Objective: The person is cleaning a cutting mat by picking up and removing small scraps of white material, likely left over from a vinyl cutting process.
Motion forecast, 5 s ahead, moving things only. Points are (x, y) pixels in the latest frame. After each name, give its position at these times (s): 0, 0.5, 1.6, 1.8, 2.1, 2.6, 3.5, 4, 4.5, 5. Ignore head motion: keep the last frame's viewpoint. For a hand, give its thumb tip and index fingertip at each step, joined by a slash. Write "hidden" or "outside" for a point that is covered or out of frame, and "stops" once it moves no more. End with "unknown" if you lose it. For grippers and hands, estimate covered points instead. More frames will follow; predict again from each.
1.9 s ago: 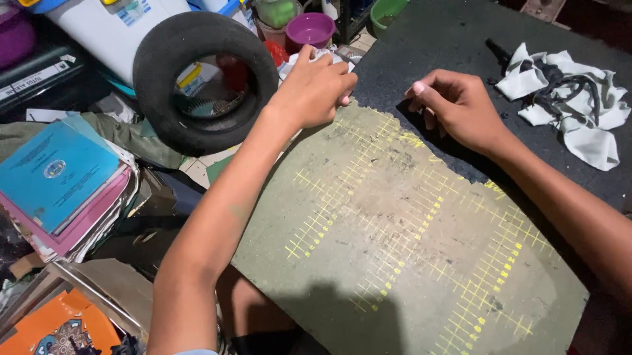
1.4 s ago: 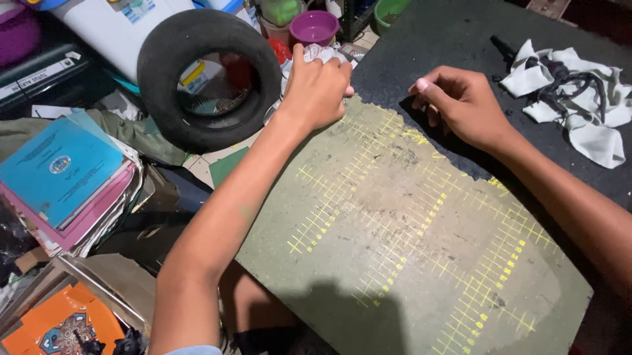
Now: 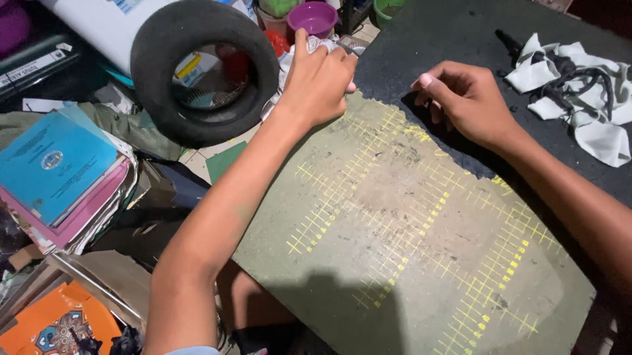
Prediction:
left hand: (346, 85)/(343, 74) (352, 75)/(342, 85) (361, 77)/(344, 75) (364, 75)/(343, 75) (338, 33)/(349, 14) (359, 91)/(353, 85) (357, 69)/(346, 66) (354, 53)/(360, 52) (357, 84)/(339, 83) (331, 40)/(332, 36)

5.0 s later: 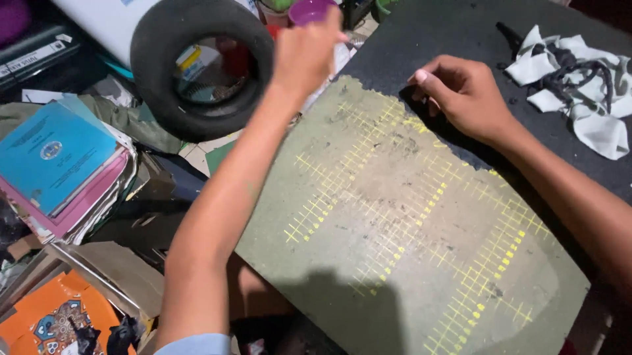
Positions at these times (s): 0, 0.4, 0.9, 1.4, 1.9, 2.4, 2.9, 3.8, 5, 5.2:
small black scrap: hidden (402, 92) (414, 85) (425, 79) (436, 74) (431, 89) (439, 93) hidden hidden (418, 71)
left hand: (331, 29)/(332, 24) (341, 46)/(328, 39) (359, 57)/(394, 42) (407, 81)/(412, 70) (413, 88)/(407, 78) (420, 106)/(395, 90) (412, 96)/(400, 92) (397, 74)/(412, 64) (420, 80)/(418, 74) (416, 72)/(412, 68)
right hand: (417, 75)/(411, 85) (404, 93)/(409, 87) (430, 59)/(457, 57) (440, 66)/(450, 68) (444, 62)/(444, 68) (434, 96)/(432, 85) (445, 97)/(441, 95) (451, 84)/(440, 88) (433, 54)/(437, 62) (418, 74)/(419, 76)

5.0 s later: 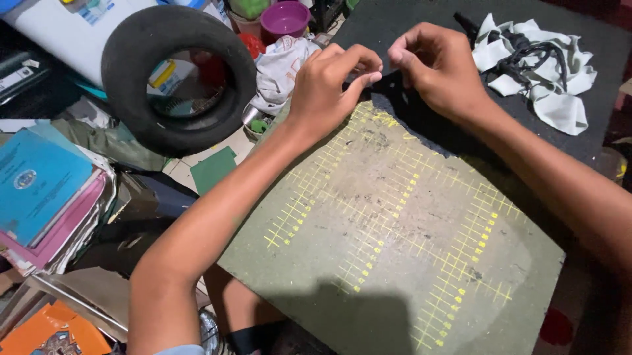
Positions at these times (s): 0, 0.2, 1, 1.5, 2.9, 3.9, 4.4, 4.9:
small black scrap: hidden (376, 67) (374, 76) (366, 88) (378, 84) hidden hidden (368, 83)
left hand: (379, 76)/(375, 71) (373, 68)/(369, 65) (373, 78)/(371, 70) (361, 91)/(355, 72) (385, 86)/(368, 85) (365, 67)/(370, 68) (366, 74)/(374, 68) (365, 82)/(380, 59)
right hand: (390, 50)/(394, 58) (378, 70)/(379, 72) (372, 82)/(374, 74) (366, 91)/(370, 85) (377, 83)/(381, 92) (379, 73)/(379, 71) (383, 67)/(381, 60) (368, 86)/(368, 80)

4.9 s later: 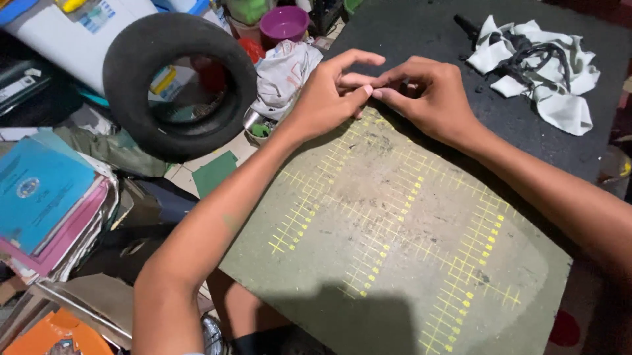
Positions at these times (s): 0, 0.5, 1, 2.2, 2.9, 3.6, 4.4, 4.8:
small black scrap: (372, 88) (341, 147) (351, 143) (347, 136) (349, 149) (348, 147) hidden hidden
left hand: (370, 86)/(384, 63) (319, 50)/(333, 30) (290, 33)/(293, 24) (307, 64)/(316, 56) (310, 62)/(319, 59) (309, 65)/(314, 52) (313, 64)/(318, 59) (315, 65)/(321, 59)
right hand: (373, 90)/(373, 84) (350, 147)/(343, 144) (368, 127)/(359, 130) (350, 135)/(348, 131) (353, 145)/(347, 152) (357, 129)/(358, 135) (354, 139)/(365, 147) (356, 142)/(346, 148)

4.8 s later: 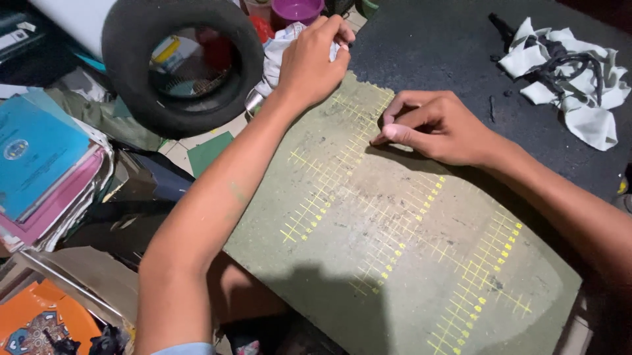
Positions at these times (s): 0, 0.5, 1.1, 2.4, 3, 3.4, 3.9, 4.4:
left hand: (342, 48)/(349, 42) (341, 47)/(349, 43) (342, 46)/(349, 36) (319, 67)/(327, 54) (327, 56)/(321, 62) (331, 64)/(319, 60) (292, 4)/outside (297, 33)/(308, 26)
right hand: (384, 133)/(371, 139) (385, 133)/(391, 152) (394, 161)/(401, 158) (400, 153)/(389, 140) (509, 69)/(489, 50) (513, 77)/(497, 63) (505, 80)/(492, 66) (483, 40)/(510, 34)

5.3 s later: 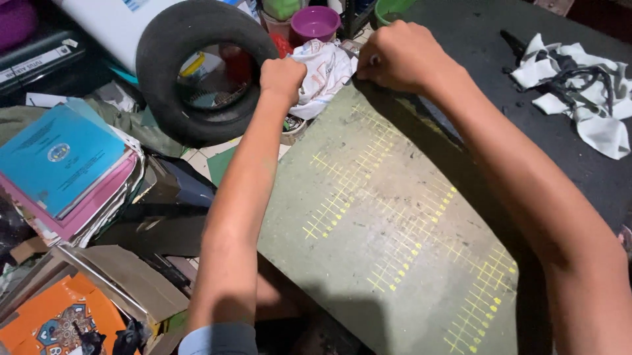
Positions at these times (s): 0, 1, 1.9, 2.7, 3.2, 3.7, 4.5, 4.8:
left hand: (288, 84)/(295, 81) (287, 93)/(293, 88) (292, 102)/(295, 99) (285, 95)/(289, 99) (299, 108)/(304, 105) (292, 109)/(295, 99) (303, 120)/(311, 107) (298, 118)/(304, 110)
right hand: (366, 71)/(360, 70) (360, 76)/(364, 69) (361, 74)/(366, 70) (349, 76)/(354, 69) (376, 75)/(361, 74) (360, 53)/(362, 59) (358, 68)/(363, 65) (349, 64)/(367, 61)

